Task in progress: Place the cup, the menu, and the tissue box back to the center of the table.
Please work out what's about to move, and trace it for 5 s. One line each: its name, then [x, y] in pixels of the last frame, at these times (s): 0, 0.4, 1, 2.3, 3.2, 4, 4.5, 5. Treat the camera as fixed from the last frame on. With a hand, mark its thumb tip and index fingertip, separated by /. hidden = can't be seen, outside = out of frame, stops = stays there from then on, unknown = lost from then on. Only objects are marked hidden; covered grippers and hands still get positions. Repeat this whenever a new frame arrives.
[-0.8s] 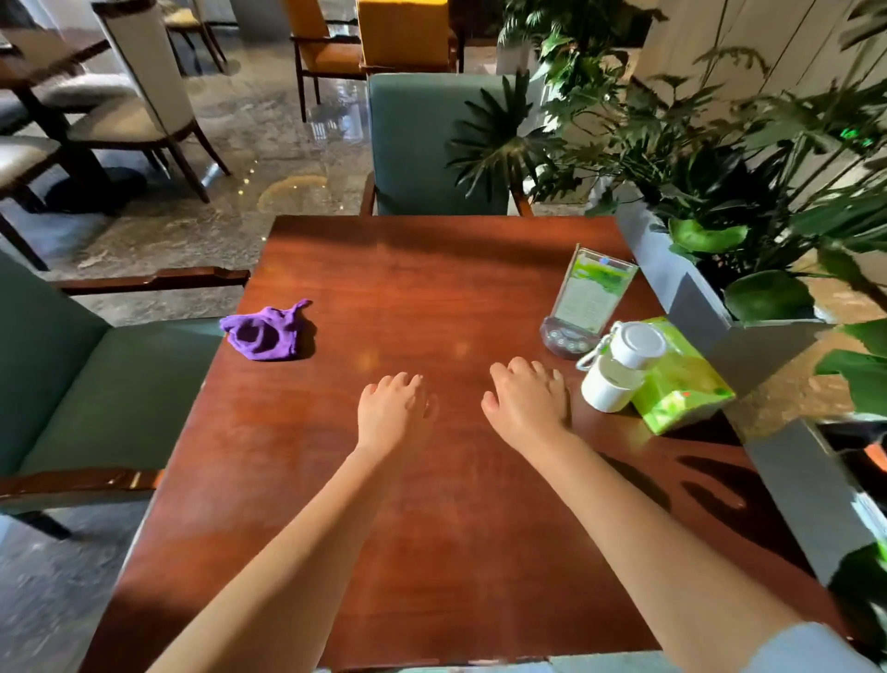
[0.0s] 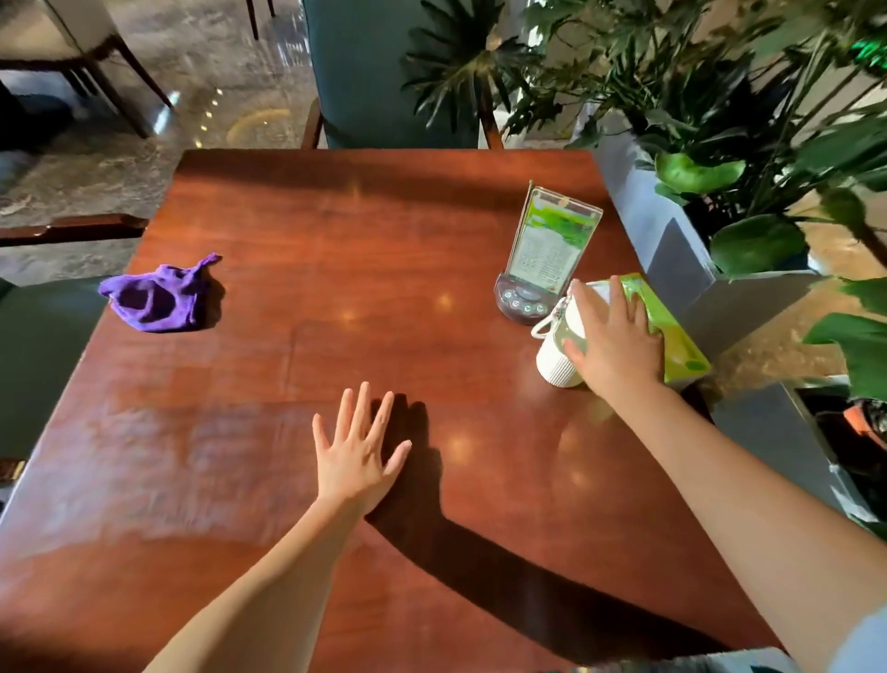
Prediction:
white lidded cup: [568, 344] [546, 329] [303, 275] [271, 271] stops
acrylic menu stand with black base: [546, 255] [546, 255] [546, 255] [546, 255] [517, 258] [342, 262] stops
right hand: [566, 341]/[579, 281] [553, 341]/[546, 291] [313, 284]/[289, 242] [477, 238]/[469, 198] [531, 222]/[535, 215] [339, 214]/[341, 213] [341, 227]/[330, 189] [382, 262]/[378, 203]

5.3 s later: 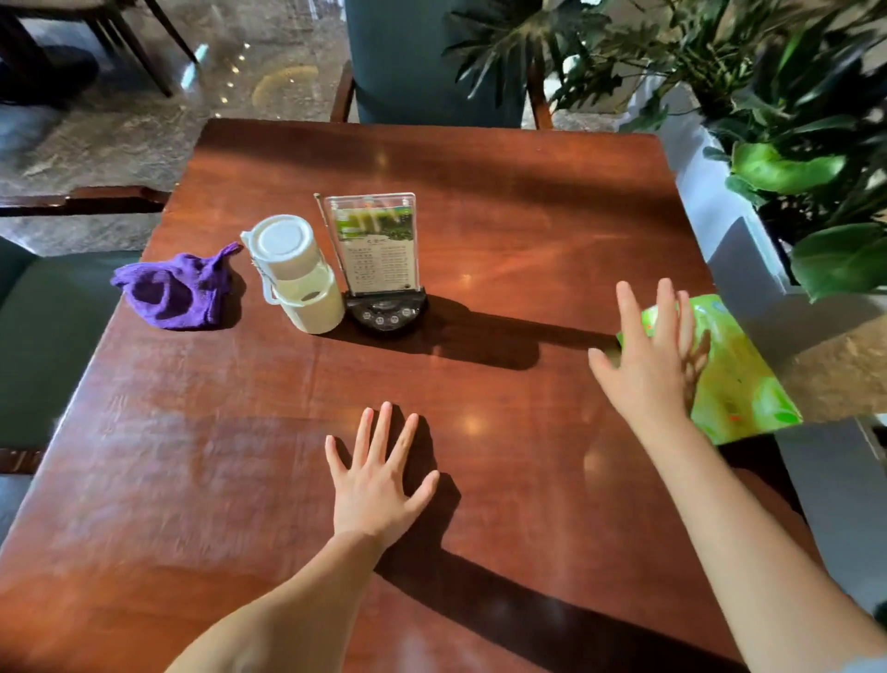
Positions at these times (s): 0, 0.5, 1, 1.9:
green tissue pack: [721, 369] [665, 364] [555, 329] [493, 295]
right hand: [601, 357]/[633, 290] [642, 384]/[673, 322] [528, 359]/[537, 287] [472, 331]/[467, 260]

